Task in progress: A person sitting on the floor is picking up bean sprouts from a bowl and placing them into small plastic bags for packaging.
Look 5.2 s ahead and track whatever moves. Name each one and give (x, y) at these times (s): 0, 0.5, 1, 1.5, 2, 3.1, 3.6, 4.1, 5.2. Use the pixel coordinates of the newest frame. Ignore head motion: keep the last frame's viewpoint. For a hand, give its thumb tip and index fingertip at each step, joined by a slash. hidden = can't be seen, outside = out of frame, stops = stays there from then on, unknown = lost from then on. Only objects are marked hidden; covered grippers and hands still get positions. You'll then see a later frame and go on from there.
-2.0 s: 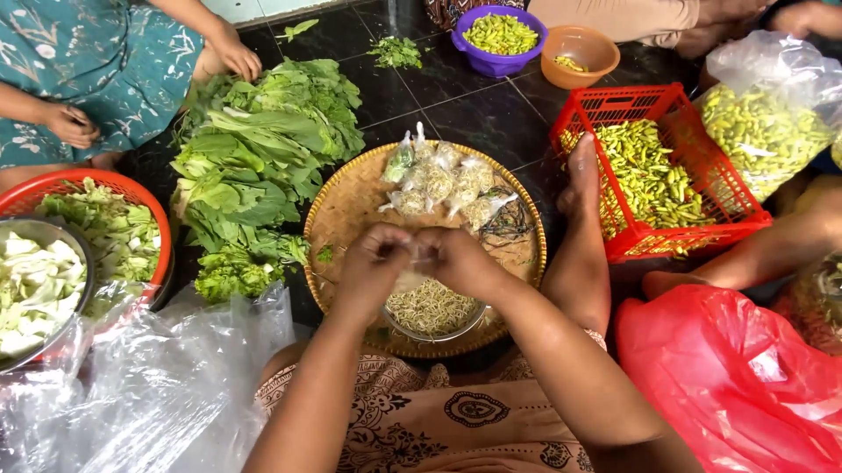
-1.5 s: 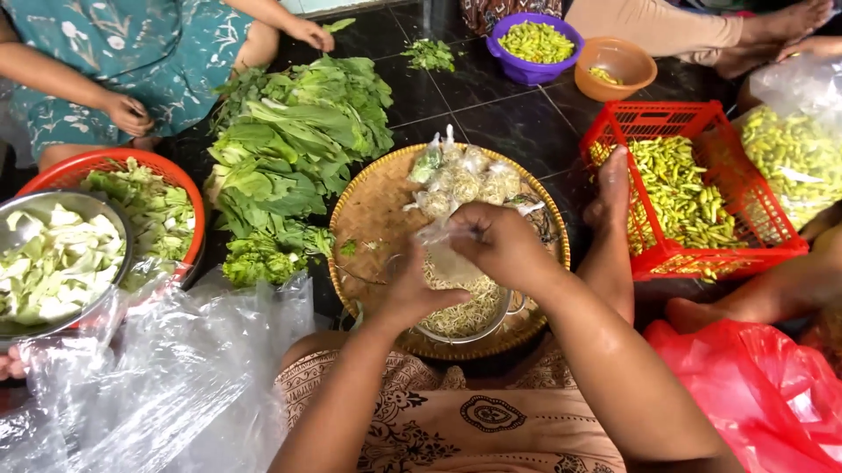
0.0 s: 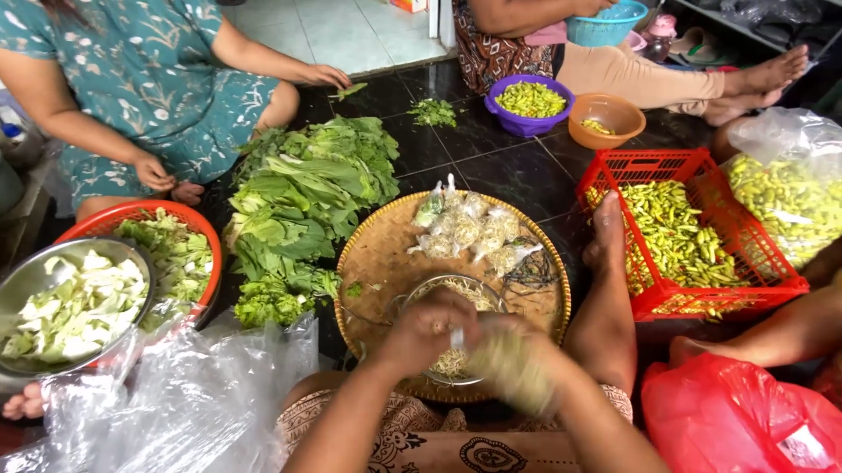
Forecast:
small clear plastic bag of bean sprouts: (497, 360) (455, 367) (440, 347) (438, 355) (440, 354) (462, 357) (519, 224) stops
left hand: (469, 335)/(471, 338) (451, 347)/(454, 336) (432, 356)/(435, 343) (441, 358)/(445, 353) (443, 353)/(443, 351) (462, 360)/(443, 325) (435, 349)/(413, 315) (316, 310)/(303, 295) (378, 349)/(382, 331)
right hand: (464, 351)/(468, 348) (460, 337)/(461, 332) (439, 360)/(437, 352) (451, 352)/(452, 347) (452, 348)/(446, 346) (478, 322)/(471, 328) (606, 198)/(611, 206) (484, 340)/(493, 297) (458, 321)/(455, 318)

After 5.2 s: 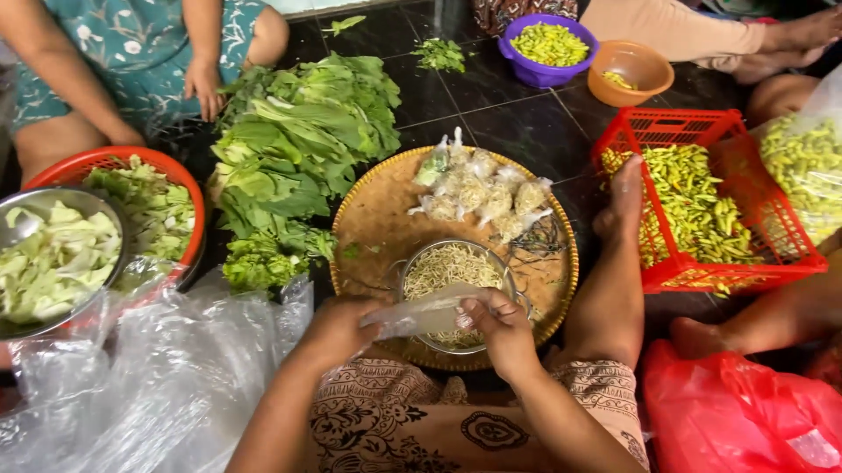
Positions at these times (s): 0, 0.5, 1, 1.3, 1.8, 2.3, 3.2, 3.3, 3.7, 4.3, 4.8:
small clear plastic bag for bean sprouts: (421, 313) (344, 280) (394, 277) (403, 301) (416, 306) (415, 305) (439, 301) (445, 304) (429, 308) (433, 326) (422, 315)
left hand: (379, 332)/(384, 313) (289, 293)/(272, 289) (428, 320)/(426, 311) (447, 329)/(439, 324) (456, 346)/(456, 339) (453, 338)/(442, 326) (428, 328)/(425, 320) (424, 326)/(423, 319) (441, 336)/(443, 328) (426, 333)/(431, 295) (414, 324)/(408, 283)
right hand: (466, 304)/(463, 300) (454, 310)/(480, 285) (424, 330)/(425, 319) (459, 318)/(451, 319) (474, 322)/(463, 313) (467, 328)/(461, 325) (447, 342)/(442, 330) (440, 347)/(428, 338) (447, 339)/(449, 330) (453, 325)/(442, 323) (448, 303)/(444, 279)

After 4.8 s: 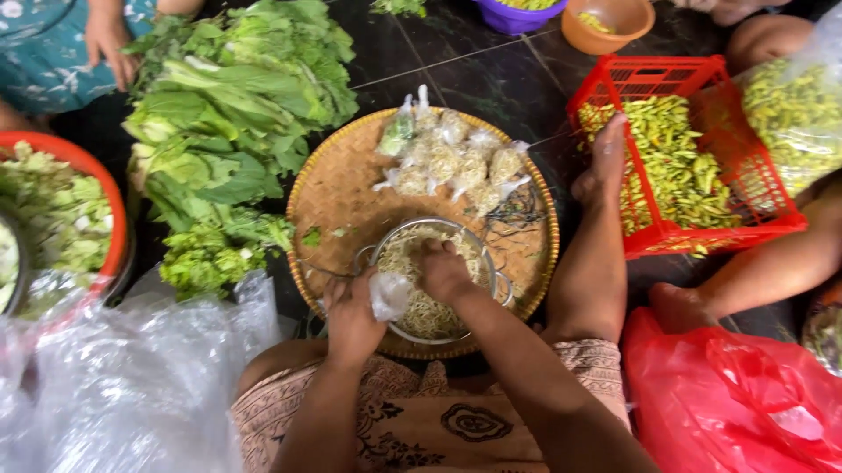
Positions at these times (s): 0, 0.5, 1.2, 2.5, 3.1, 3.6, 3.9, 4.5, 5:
small clear plastic bag for bean sprouts: (389, 296) (395, 281) (413, 277) (424, 283) (400, 268) (413, 271) (423, 280) (427, 283) (435, 271)
left hand: (382, 305)/(372, 263) (389, 297)/(380, 258) (430, 287)/(412, 252) (435, 305)/(413, 246) (424, 284)/(386, 236) (427, 290)/(405, 242) (436, 295)/(415, 254) (444, 306)/(422, 250) (427, 290)/(424, 277)
right hand: (417, 279)/(412, 253) (444, 268)/(437, 253) (430, 279)/(418, 265) (419, 281)/(427, 254) (436, 307)/(431, 271) (442, 264)/(440, 254) (419, 280)/(421, 265) (427, 281)/(432, 262) (444, 277)/(447, 256)

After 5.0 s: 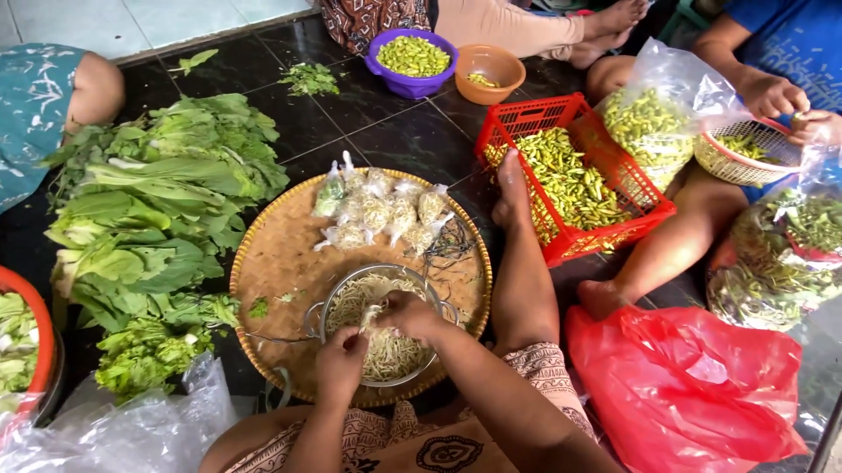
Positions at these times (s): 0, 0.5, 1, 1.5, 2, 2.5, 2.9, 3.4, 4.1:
small clear plastic bag for bean sprouts: (368, 322) (370, 332) (357, 329) (351, 336) (342, 337) (332, 327) (321, 324) (326, 316) (348, 314)
left hand: (364, 343)/(358, 330) (375, 340)/(376, 335) (359, 343)/(339, 326) (352, 348)/(344, 329) (308, 337)/(312, 331) (304, 329)/(287, 327) (311, 343)/(285, 323) (309, 328)/(299, 321) (324, 323)/(323, 322)
right hand: (375, 327)/(375, 305) (387, 336)/(383, 309) (372, 328)/(361, 313) (365, 333)/(355, 319) (375, 360)/(372, 314) (386, 348)/(392, 324) (344, 321)/(348, 311) (354, 296)/(346, 293) (370, 321)/(375, 301)

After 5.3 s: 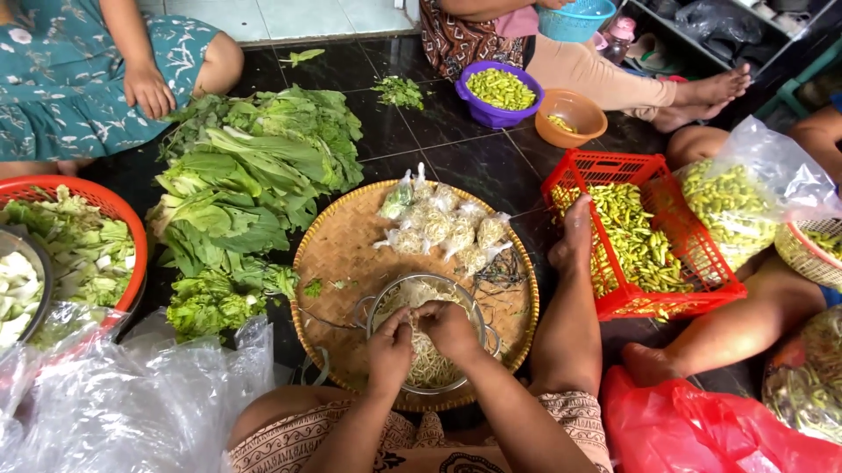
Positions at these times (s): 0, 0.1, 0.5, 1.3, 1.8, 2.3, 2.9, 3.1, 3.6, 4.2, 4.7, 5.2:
small clear plastic bag for bean sprouts: (416, 313) (415, 315) (417, 312) (400, 314) (416, 320) (415, 311) (430, 296) (433, 295) (416, 295) (418, 282) (404, 271) (407, 289)
left hand: (406, 327)/(407, 308) (410, 329)/(411, 307) (416, 337)/(414, 308) (386, 314)/(389, 313) (407, 318)/(406, 314) (398, 325)/(395, 312) (405, 295)/(405, 277) (409, 280)/(411, 262) (416, 261)/(422, 246) (431, 312)/(423, 294) (398, 302)/(402, 295) (433, 328)/(405, 278)
right hand: (421, 324)/(413, 318) (420, 327)/(418, 314) (427, 326)/(425, 308) (415, 317)/(408, 301) (415, 316)/(422, 299) (424, 320)/(428, 309) (452, 270)/(438, 269) (462, 257)/(453, 258) (438, 287)/(435, 251) (425, 263)/(427, 250) (436, 277)/(439, 241) (421, 283)/(429, 276)

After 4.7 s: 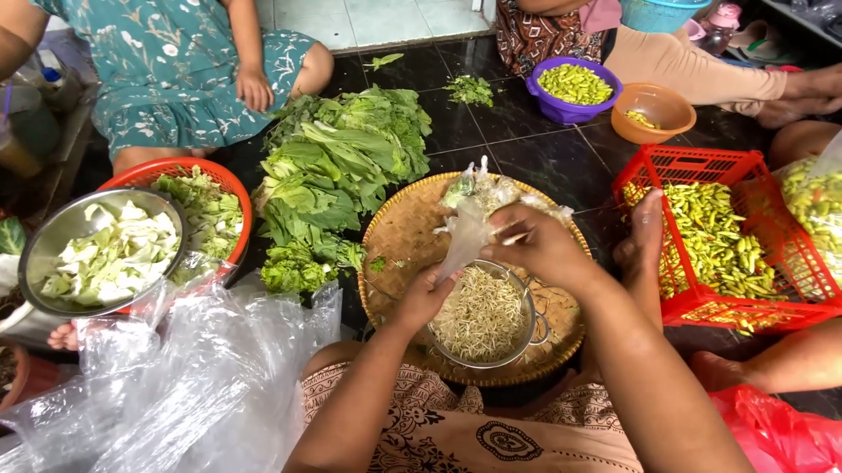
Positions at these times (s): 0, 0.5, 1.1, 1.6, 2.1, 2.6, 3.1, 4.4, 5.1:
small clear plastic bag for bean sprouts: (460, 250) (463, 267) (458, 259) (459, 295) (473, 344) (469, 317) (467, 315) (474, 331) (506, 224)
left hand: (453, 281)/(458, 276) (484, 307)/(461, 262) (459, 294)/(449, 296) (433, 294)/(432, 292) (479, 317)/(479, 317) (449, 321)/(453, 314) (464, 327)/(467, 324) (482, 333)/(473, 323) (355, 292)/(346, 281)
right hand: (488, 253)/(494, 222) (475, 257)/(482, 251) (499, 243)/(501, 221) (491, 305)/(489, 312) (497, 310)/(492, 311) (468, 322)/(472, 315) (471, 326)/(475, 321) (479, 324)/(479, 322) (490, 277)/(491, 263)

